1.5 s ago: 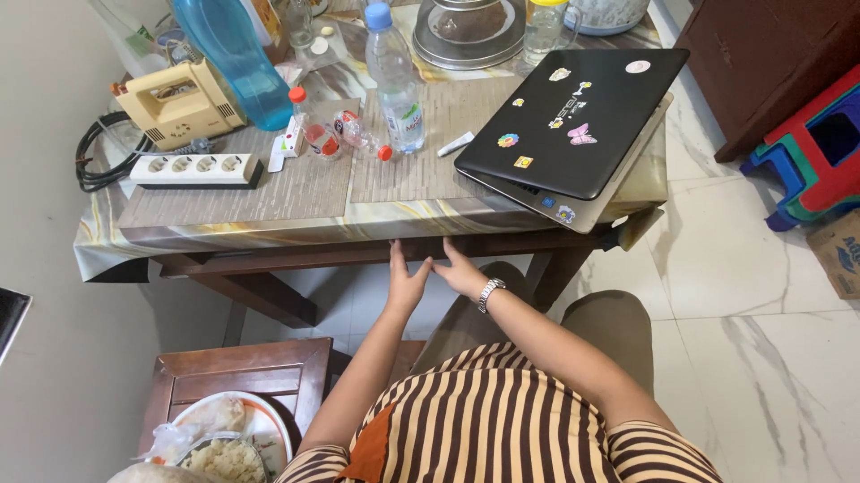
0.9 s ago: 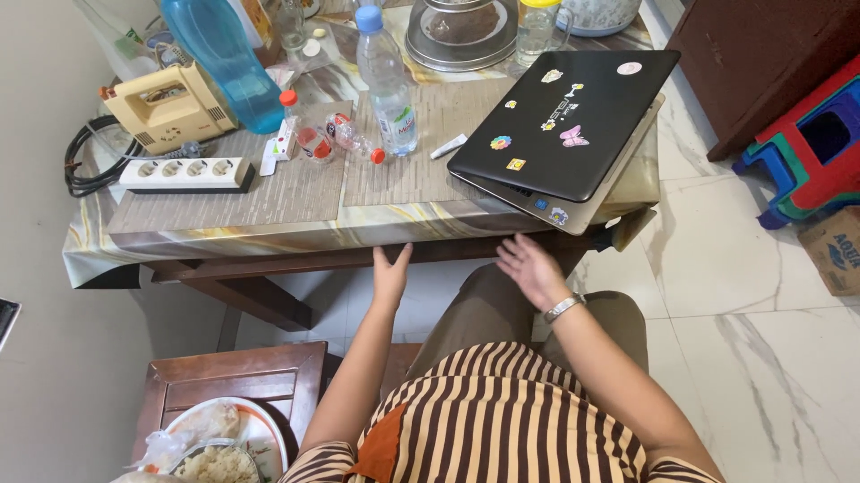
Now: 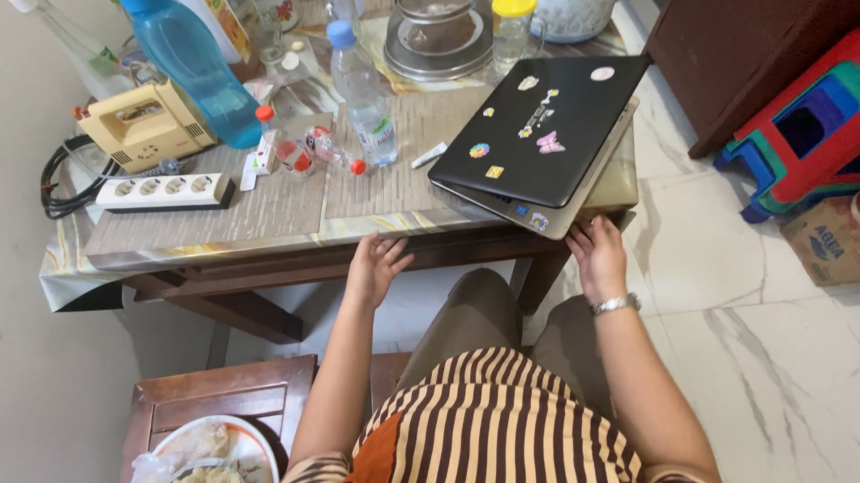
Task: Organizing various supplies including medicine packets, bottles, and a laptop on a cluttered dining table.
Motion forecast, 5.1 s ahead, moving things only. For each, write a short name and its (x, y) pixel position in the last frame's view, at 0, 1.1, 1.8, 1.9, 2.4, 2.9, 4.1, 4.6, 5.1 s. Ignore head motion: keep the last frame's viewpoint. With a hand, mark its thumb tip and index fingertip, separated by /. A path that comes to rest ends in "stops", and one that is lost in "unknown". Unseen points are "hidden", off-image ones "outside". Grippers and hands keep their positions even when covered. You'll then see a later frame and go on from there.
clear water bottle with blue cap: (363, 99) (363, 99) (363, 99) (363, 99) (378, 100) (447, 243) hidden hidden hidden
left hand: (372, 232)/(387, 228) (378, 229)/(383, 222) (394, 230)/(399, 229) (395, 230)/(401, 231) (393, 230)/(396, 235) (386, 231)/(394, 238) (382, 233)/(395, 237) (387, 237)/(403, 247) (388, 239)/(398, 247)
right hand: (601, 216)/(591, 211) (629, 228)/(637, 227) (344, 69)/(363, 7) (334, 54)/outside (371, 66)/(389, 36) (458, 240)/(460, 202) (487, 253)/(482, 237) (483, 259)/(487, 235) (320, 174)/(314, 140)

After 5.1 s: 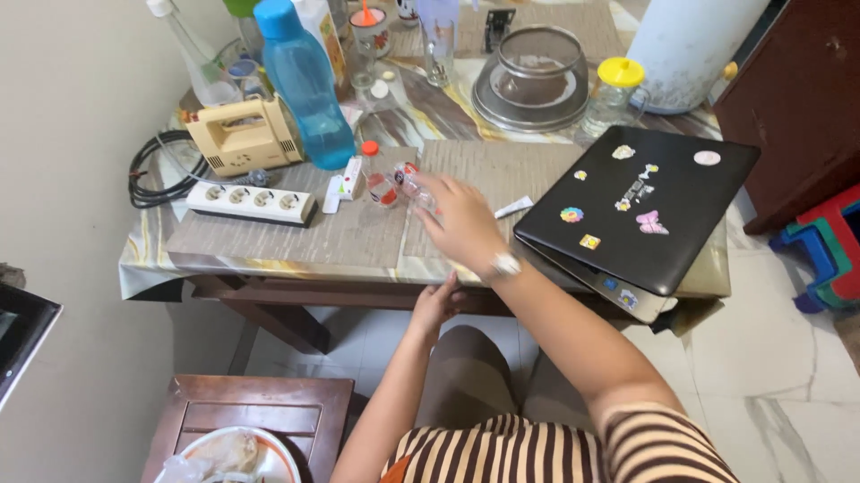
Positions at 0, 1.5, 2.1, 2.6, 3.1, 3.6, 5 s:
small clear bottle with red cap: (418, 189) (418, 189) (418, 189) (434, 206) (511, 312) hidden hidden
left hand: (451, 276)/(455, 283) (447, 273)/(449, 283) (452, 276)/(456, 286) (458, 279)/(461, 288) (463, 283)/(468, 289) (456, 287)/(453, 286) (298, 300)/(256, 294)
right hand: (415, 212)/(416, 178) (490, 291)/(488, 285) (458, 274)/(455, 261) (449, 230)/(444, 195) (521, 309)/(514, 304) (473, 283)/(479, 270) (465, 327)/(452, 312)

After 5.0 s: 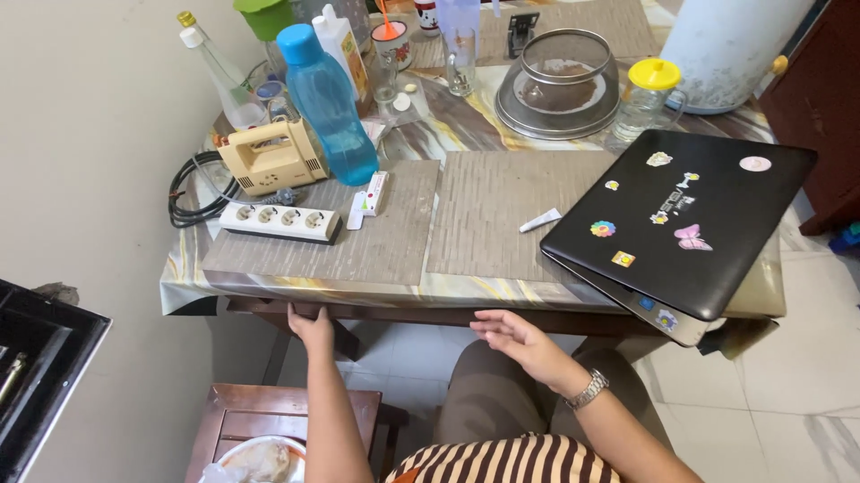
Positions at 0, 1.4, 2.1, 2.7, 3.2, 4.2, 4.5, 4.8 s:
small white ointment tube: (540, 220) (540, 220) (540, 220) (540, 220) (540, 220) (486, 224) (482, 238) (487, 233)
small white medicine box: (375, 193) (375, 193) (375, 193) (375, 193) (375, 193) (383, 220) (391, 216) (410, 227)
left hand: (325, 306)/(285, 301) (395, 299)/(374, 286) (436, 311)/(414, 296) (443, 309)/(447, 291) (411, 230)/(394, 213) (403, 231)/(375, 224) (398, 233)/(375, 215) (412, 253)/(391, 216)
right hand: (491, 336)/(477, 320) (466, 339)/(455, 319) (513, 339)/(499, 313) (506, 303)/(495, 276) (490, 258)/(501, 223) (484, 250)/(487, 220) (495, 251)/(485, 237) (496, 249)/(491, 222)

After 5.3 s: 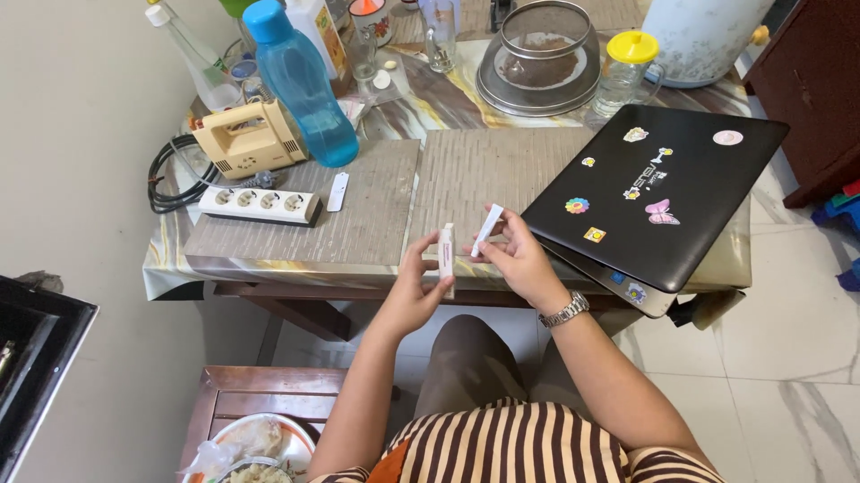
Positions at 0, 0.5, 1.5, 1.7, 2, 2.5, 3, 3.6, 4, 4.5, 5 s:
small white ointment tube: (486, 229) (495, 227) (472, 258) (474, 255) (477, 255) (470, 258) hidden hidden hidden hidden hidden
small white medicine box: (446, 259) (455, 259) (456, 268) (456, 268) (458, 270) (457, 269) (465, 267) (468, 268) (463, 269) (468, 272) (464, 279)
left hand: (453, 280)/(441, 237) (458, 279)/(456, 244) (462, 287)/(476, 274) (459, 286)/(474, 276) (455, 284)/(470, 281) (461, 284)/(468, 284) (464, 287)/(474, 274) (470, 288)/(457, 239) (467, 289)/(459, 240) (470, 293)/(464, 241) (469, 302)/(461, 258)
right hand: (482, 245)/(485, 207) (498, 230)/(488, 214) (482, 252)/(484, 247) (480, 253)/(483, 249) (484, 254)/(490, 250) (471, 271)/(478, 271) (478, 255)/(490, 259) (478, 255)/(477, 248) (477, 256)/(472, 240) (483, 268)/(481, 254) (485, 268)/(481, 260)

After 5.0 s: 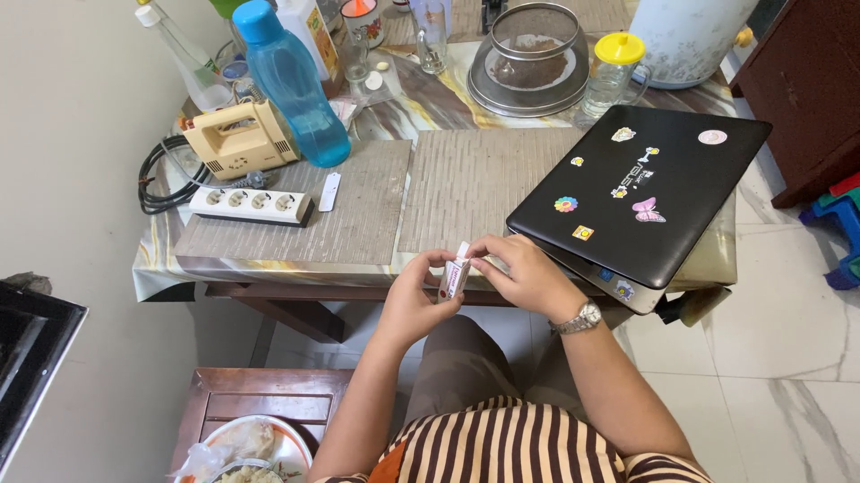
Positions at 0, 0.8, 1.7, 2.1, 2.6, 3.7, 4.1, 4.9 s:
small white medicine box: (454, 276) (441, 273) (432, 273) (433, 271) (442, 263) (341, 182) (327, 181) (327, 181)
left hand: (459, 300)/(451, 257) (446, 289)/(441, 252) (442, 283)/(438, 249) (440, 282)/(436, 249) (447, 289)/(436, 248) (351, 198)/(344, 190) (375, 213)/(359, 191) (441, 270)/(439, 251)
right hand: (475, 266)/(471, 258) (460, 263)/(455, 252) (453, 265)/(450, 253) (448, 268)/(448, 256) (461, 256)/(463, 246) (455, 264)/(459, 242) (455, 267)/(459, 245) (457, 271)/(459, 248)

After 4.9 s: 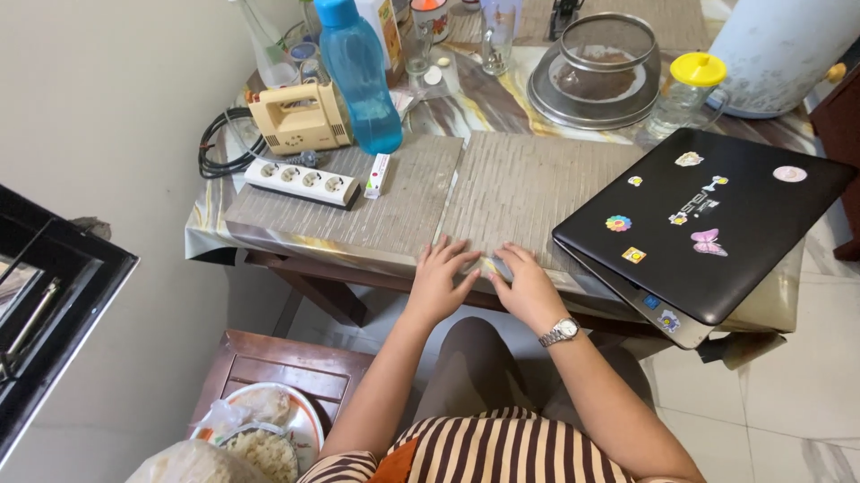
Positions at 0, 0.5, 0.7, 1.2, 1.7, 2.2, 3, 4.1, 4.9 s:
large blue plastic bottle: (359, 75) (359, 75) (359, 75) (358, 75) (374, 74) (465, 147) (482, 125) (491, 100) (491, 100)
left hand: (476, 273)/(476, 254) (415, 208)/(394, 181) (396, 154)/(345, 132) (394, 103)/(348, 98) (413, 110)/(363, 95) (489, 194)/(452, 158) (509, 167)/(470, 138) (434, 225)/(421, 201) (442, 180)/(430, 166)
right hand: (491, 277)/(496, 254) (489, 271)/(494, 247) (481, 267)/(488, 240) (467, 267)/(484, 234) (463, 265)/(481, 229) (474, 261)/(506, 215) (472, 260)/(501, 214) (475, 260)/(495, 217) (469, 249)/(471, 206)

